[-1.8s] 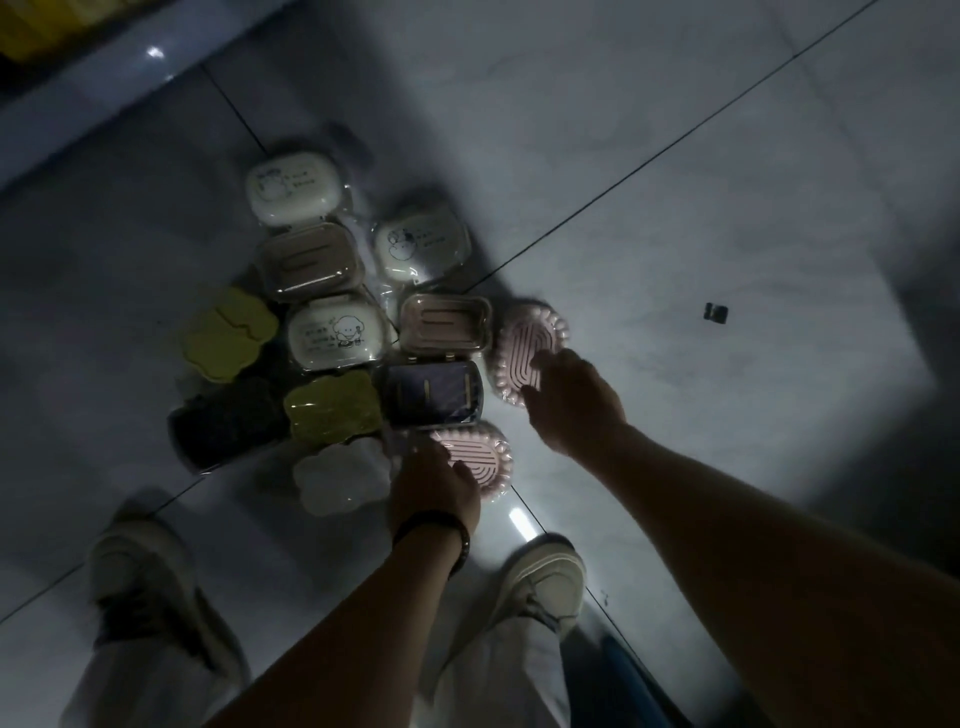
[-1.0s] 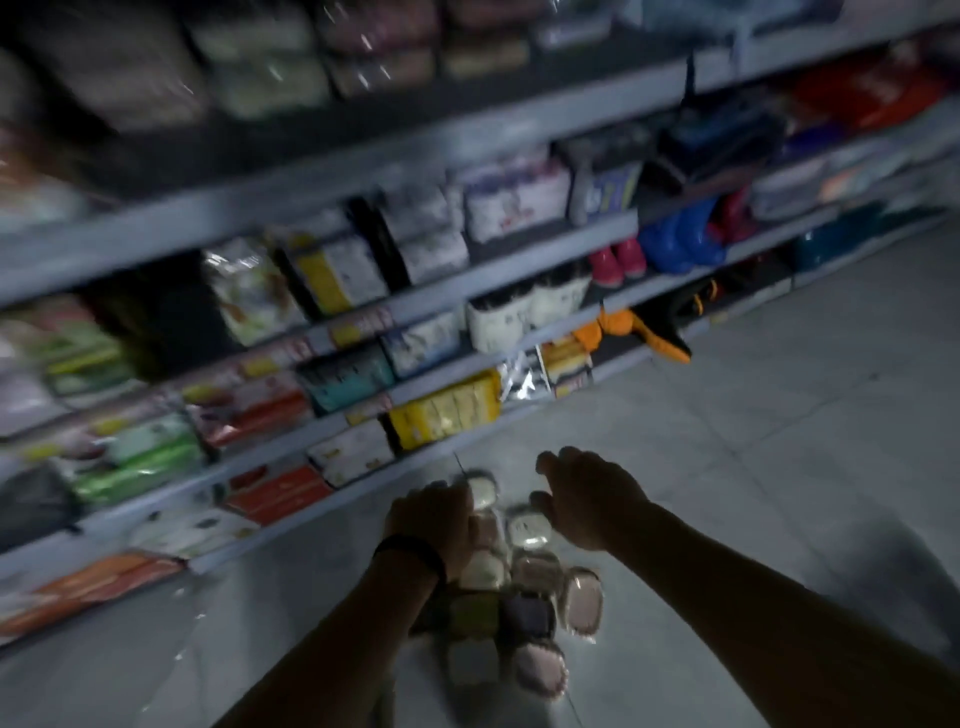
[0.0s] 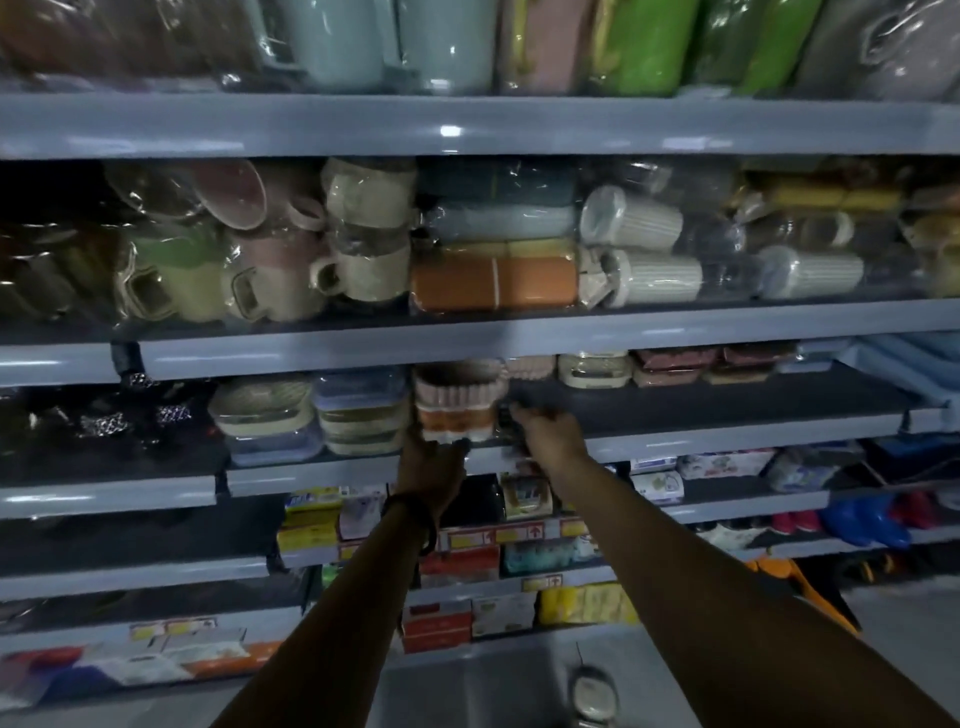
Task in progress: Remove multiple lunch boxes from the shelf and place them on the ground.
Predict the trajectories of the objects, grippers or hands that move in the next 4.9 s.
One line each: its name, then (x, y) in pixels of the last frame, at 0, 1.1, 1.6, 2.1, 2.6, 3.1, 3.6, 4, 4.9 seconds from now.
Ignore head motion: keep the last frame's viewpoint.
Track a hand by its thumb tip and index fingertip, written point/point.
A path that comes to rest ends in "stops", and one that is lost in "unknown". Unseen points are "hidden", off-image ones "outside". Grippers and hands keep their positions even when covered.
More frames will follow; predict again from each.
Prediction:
pink scalloped oval box: (459, 384) (528, 410) (727, 616) outside outside outside outside (659, 715) (647, 704)
white-lidded orange cloud box: (456, 411) (496, 438) (653, 612) outside outside stops
left hand: (470, 443)/(447, 431) (504, 442)/(489, 439) (652, 629)/(659, 632) outside outside outside outside (641, 716)/(634, 703) (663, 694)/(657, 682)
right hand: (508, 406)/(515, 423) (547, 411)/(551, 426) (761, 635)/(752, 655) outside outside outside outside outside (691, 704)/(693, 693)

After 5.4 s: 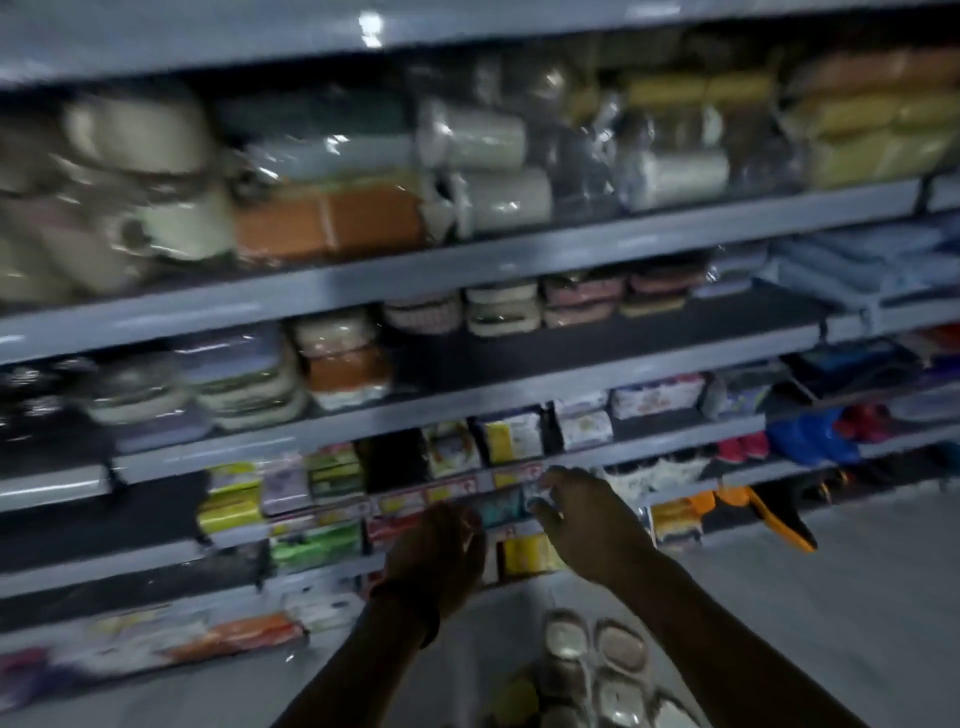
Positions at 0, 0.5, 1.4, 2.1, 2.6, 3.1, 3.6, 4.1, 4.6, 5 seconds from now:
orange-lidded cloud box: (350, 377) (350, 377) (348, 374) (336, 379) (343, 377) (357, 367) (462, 438) (673, 655) outside outside
blue rectangular clear-lidded box: (228, 356) (228, 356) (217, 360) (225, 363) (228, 368) (239, 377) (398, 424) (617, 583) (694, 678) (676, 713)
left hand: (483, 528)/(475, 535) (312, 415)/(279, 406) (254, 383)/(186, 351) (237, 399)/(186, 362) (193, 360)/(183, 388) (218, 387)/(237, 390) (372, 436)/(393, 426) (592, 572)/(606, 581) (683, 677)/(682, 676) (658, 711)/(661, 713)
right hand: (535, 504)/(539, 498) (367, 407)/(383, 406) (338, 392)/(372, 386) (350, 377)/(377, 389) (369, 364)/(378, 378) (357, 358)/(392, 371) (471, 444)/(472, 443) (704, 658)/(688, 641) outside outside

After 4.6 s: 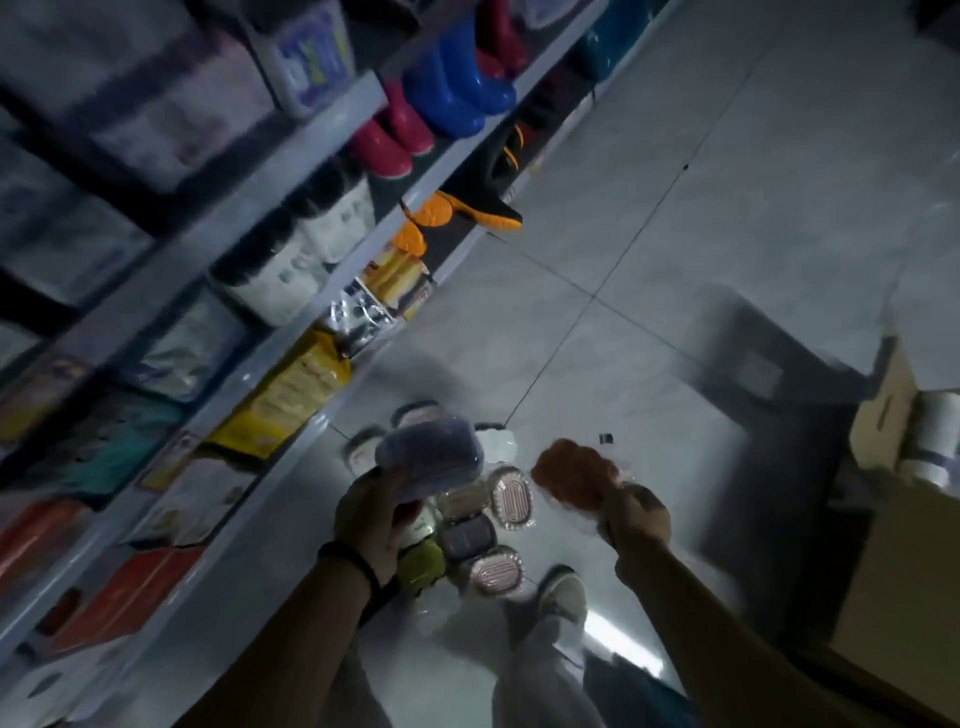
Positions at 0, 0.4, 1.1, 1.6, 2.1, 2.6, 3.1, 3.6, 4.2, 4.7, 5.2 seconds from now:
orange-lidded cloud box: (576, 473) (569, 492) (553, 498) stops
blue rectangular clear-lidded box: (429, 455) (468, 449) (495, 413) (490, 407) (483, 411) stops
left hand: (414, 467)/(417, 464) (460, 460)/(461, 460) (483, 426)/(485, 419) (474, 407)/(470, 418) (459, 408)/(453, 405) (262, 361)/(248, 361) unknown
right hand: (616, 496)/(608, 493) (582, 506)/(587, 515) (519, 417)/(525, 415) (504, 421)/(504, 411) (487, 407)/(492, 398) (337, 364)/(352, 323) unknown

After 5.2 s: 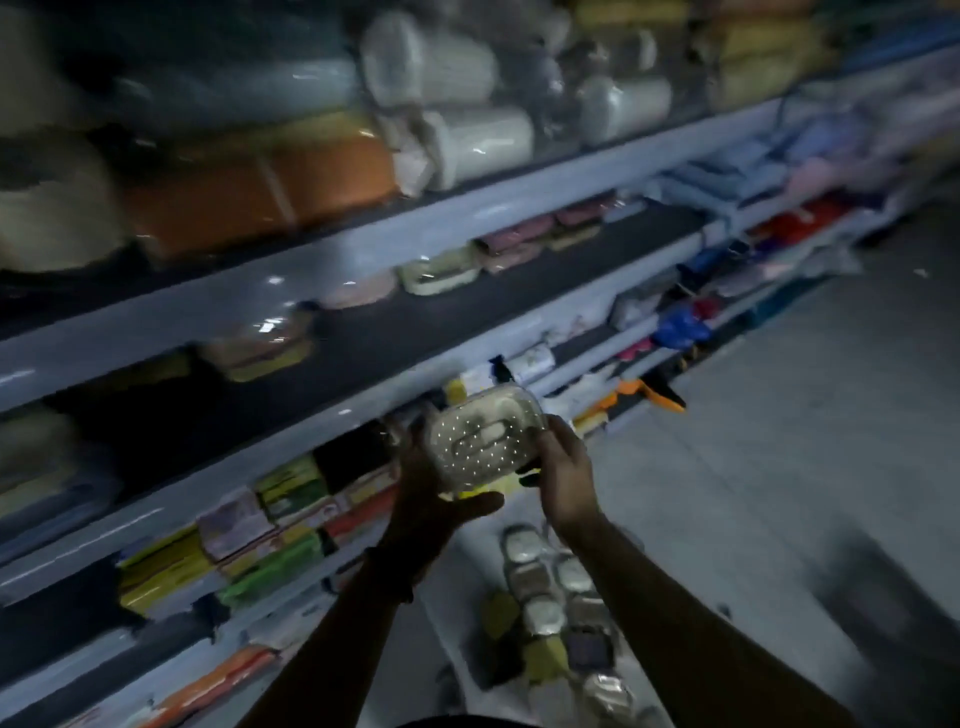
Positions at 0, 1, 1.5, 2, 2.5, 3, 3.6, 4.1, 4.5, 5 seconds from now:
cream dotted clear-lidded box: (486, 435) (785, 636) (722, 655) (714, 657) stops
cream dotted clear-lidded box: (465, 470) (673, 590) (673, 603) stops
cream dotted clear-lidded box: (30, 458) (30, 458) (30, 458) (30, 458) (30, 458) (30, 458) (30, 458) (30, 458) (11, 469) (132, 451)
blue rectangular clear-lidded box: (57, 515) (57, 515) (57, 515) (57, 515) (57, 515) (57, 515) (57, 515) (57, 515) (62, 508) (170, 499)
left hand: (500, 498)/(436, 424) (690, 590)/(668, 573) (681, 604)/(670, 597) (675, 601)/(666, 583) (689, 605)/(681, 599) (679, 512)/(662, 506) (446, 488)/(442, 500) (44, 548)/(1, 576) outside (113, 511)/(52, 498)
right hand: (533, 428)/(518, 437) (797, 653)/(793, 663) (728, 665)/(724, 681) (721, 677)/(729, 688) (710, 623)/(715, 619) (707, 507)/(706, 498) (496, 437)/(495, 442) (138, 489)/(160, 476) (18, 449)/(75, 481) (126, 460)/(167, 444)

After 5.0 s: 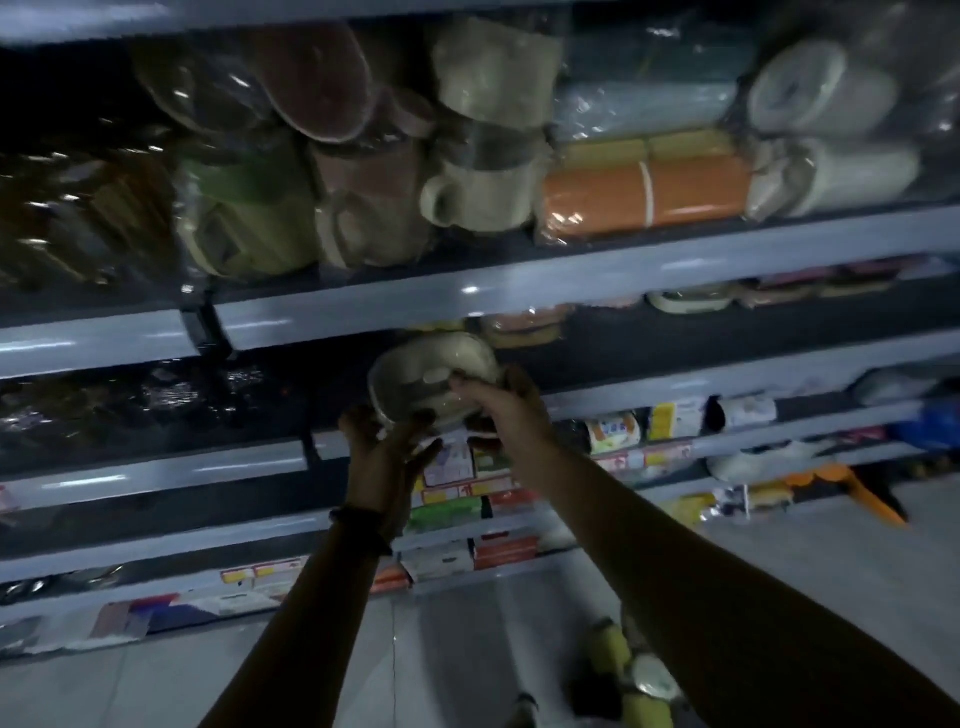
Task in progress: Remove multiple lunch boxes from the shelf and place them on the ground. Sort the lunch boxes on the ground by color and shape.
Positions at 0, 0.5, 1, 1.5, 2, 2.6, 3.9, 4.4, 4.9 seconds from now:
cream dotted clear-lidded box: (434, 378) (742, 604) outside outside outside outside hidden outside outside
blue rectangular clear-lidded box: (446, 425) (654, 619) outside outside outside stops
left hand: (427, 420)/(385, 396) (739, 613)/(726, 575) outside outside outside outside outside outside outside
right hand: (450, 385)/(467, 382) (815, 613)/(782, 617) outside outside outside outside outside outside outside

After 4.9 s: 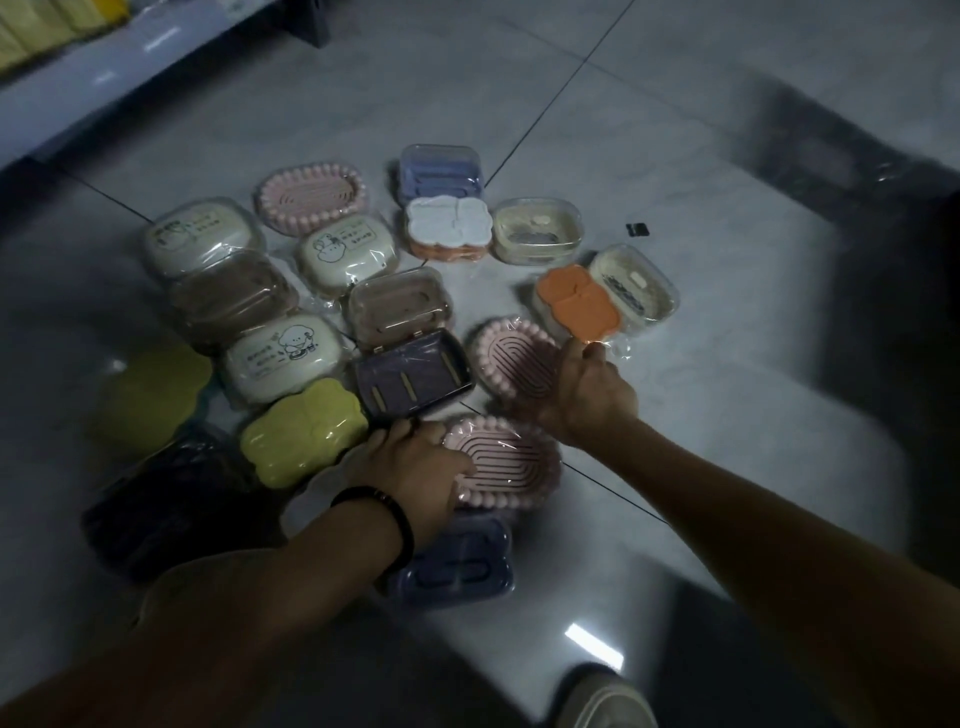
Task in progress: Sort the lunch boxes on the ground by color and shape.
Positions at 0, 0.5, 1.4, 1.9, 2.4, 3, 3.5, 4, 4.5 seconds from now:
pink scalloped oval box: (521, 362) (544, 379) (496, 455) (496, 455) (496, 455) (496, 455) (509, 466) (521, 478) (531, 462)
pink scalloped oval box: (312, 198) (312, 198) (312, 198) (300, 199) (307, 203) (452, 301) (489, 445) (520, 437) (532, 424)
left hand: (464, 480)/(479, 460) (456, 491)/(476, 456) (422, 468)/(434, 396) (306, 354)/(311, 319) (301, 320)/(315, 306) (321, 343)/(339, 327) (465, 456)/(444, 462) (478, 455)/(484, 462) (489, 420)/(474, 438)
right hand: (493, 399)/(575, 346) (541, 420)/(583, 344) (497, 392)/(499, 347) (281, 216)/(308, 165) (280, 235)/(291, 162) (415, 370)/(449, 237) (456, 521)/(499, 379) (544, 430)/(537, 429) (559, 390)/(585, 384)

